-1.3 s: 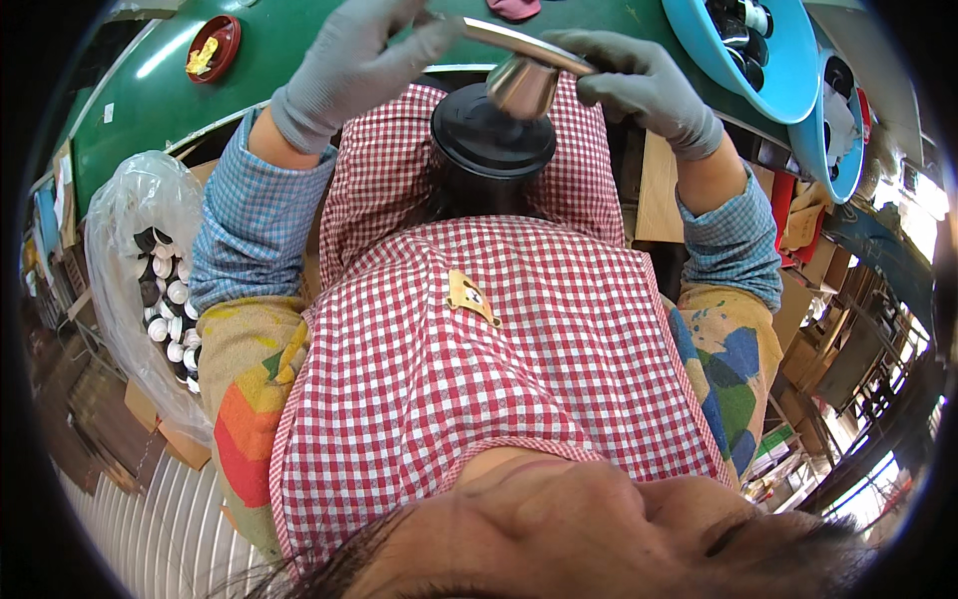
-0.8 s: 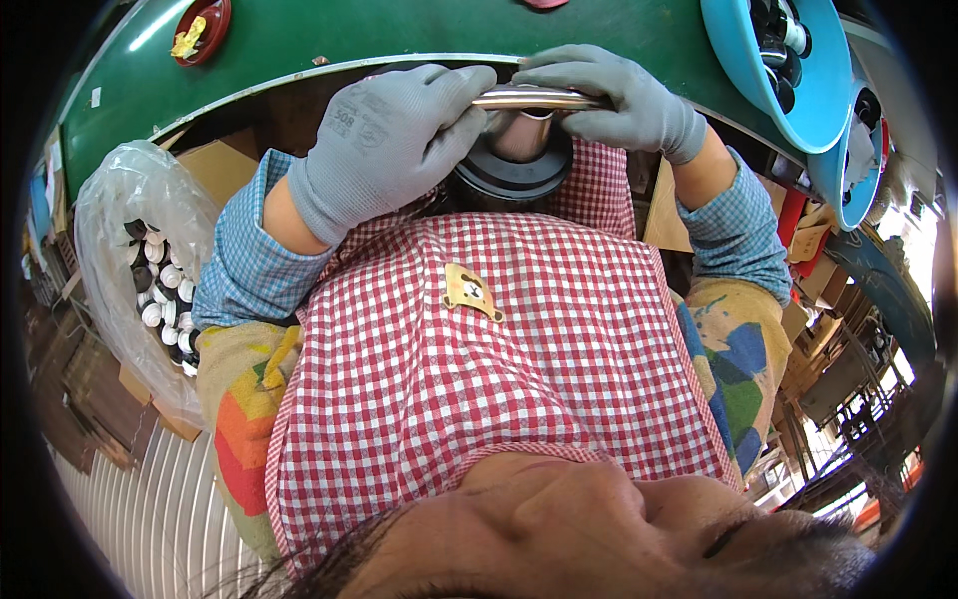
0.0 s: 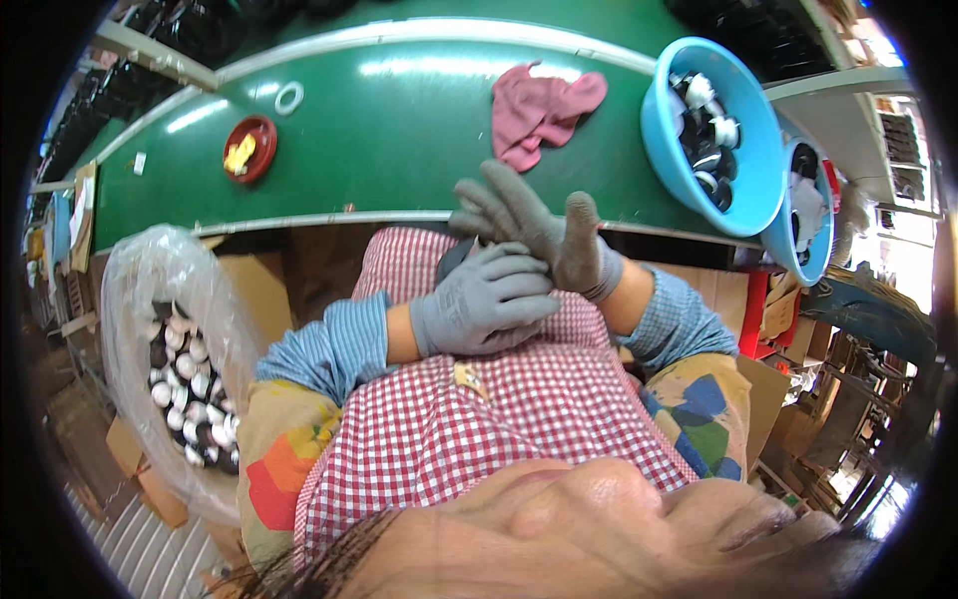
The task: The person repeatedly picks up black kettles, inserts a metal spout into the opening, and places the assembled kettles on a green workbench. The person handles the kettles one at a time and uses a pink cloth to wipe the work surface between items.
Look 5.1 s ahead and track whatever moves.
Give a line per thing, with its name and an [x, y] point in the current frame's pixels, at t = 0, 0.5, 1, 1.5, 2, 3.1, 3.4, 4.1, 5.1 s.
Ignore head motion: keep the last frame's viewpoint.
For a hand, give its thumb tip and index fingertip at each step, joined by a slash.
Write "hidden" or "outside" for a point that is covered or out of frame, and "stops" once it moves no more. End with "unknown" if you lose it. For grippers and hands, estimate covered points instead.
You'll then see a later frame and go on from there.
black kettle: [457, 264] [457, 264] [457, 264] [457, 264] [457, 264] [469, 276] [479, 300] [486, 303] [495, 292]
metal T-handle tool: [484, 244] [517, 261] [512, 240] [509, 250] [506, 239] [564, 175] stops
black and white kettle lid: hidden hidden hidden hidden hidden [592, 210] [546, 289] [546, 298] [548, 279]
left hand: [535, 329]/[554, 308] [494, 316]/[480, 312] [507, 248]/[480, 237] [500, 250]/[482, 238] [465, 177]/[472, 146] [441, 251]/[445, 231] [468, 272]/[479, 245] [476, 275]/[491, 253] [491, 271]/[493, 252]
right hand: [599, 192]/[482, 168] [509, 236]/[511, 230] [504, 250]/[524, 221] [542, 198]/[497, 170] [541, 271]/[520, 212] [599, 235]/[624, 172] [535, 305]/[547, 246] [541, 332]/[520, 283] [560, 286]/[560, 250]

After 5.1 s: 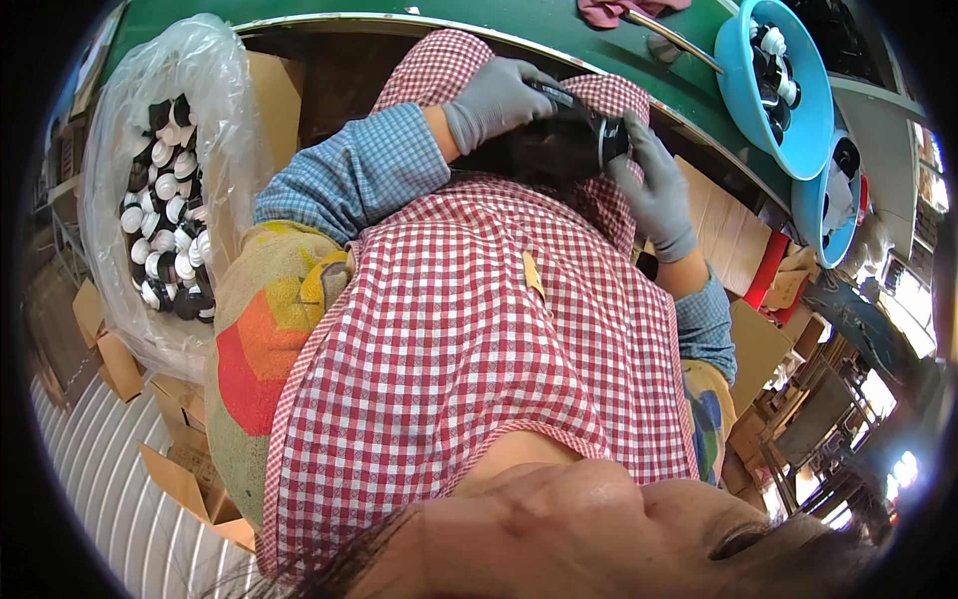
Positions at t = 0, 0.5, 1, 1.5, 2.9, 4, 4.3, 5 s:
black kettle: [545, 141] [553, 139] outside hidden hidden hidden hidden hidden
black and white kettle lid: [614, 142] [612, 140] [671, 55] hidden hidden hidden hidden hidden
small yellow packet: outside outside outside outside [552, 267] [161, 105] [166, 67] [148, 126]
left hand: [549, 115]/[555, 97] [538, 122]/[548, 105] [628, 66]/[634, 52] outside [527, 257]/[545, 249] [140, 179]/[118, 157] [133, 109]/[118, 79] [136, 149]/[129, 124]
right hand: [627, 153]/[635, 117] [600, 159]/[620, 94] [678, 37]/[654, 16] unknown

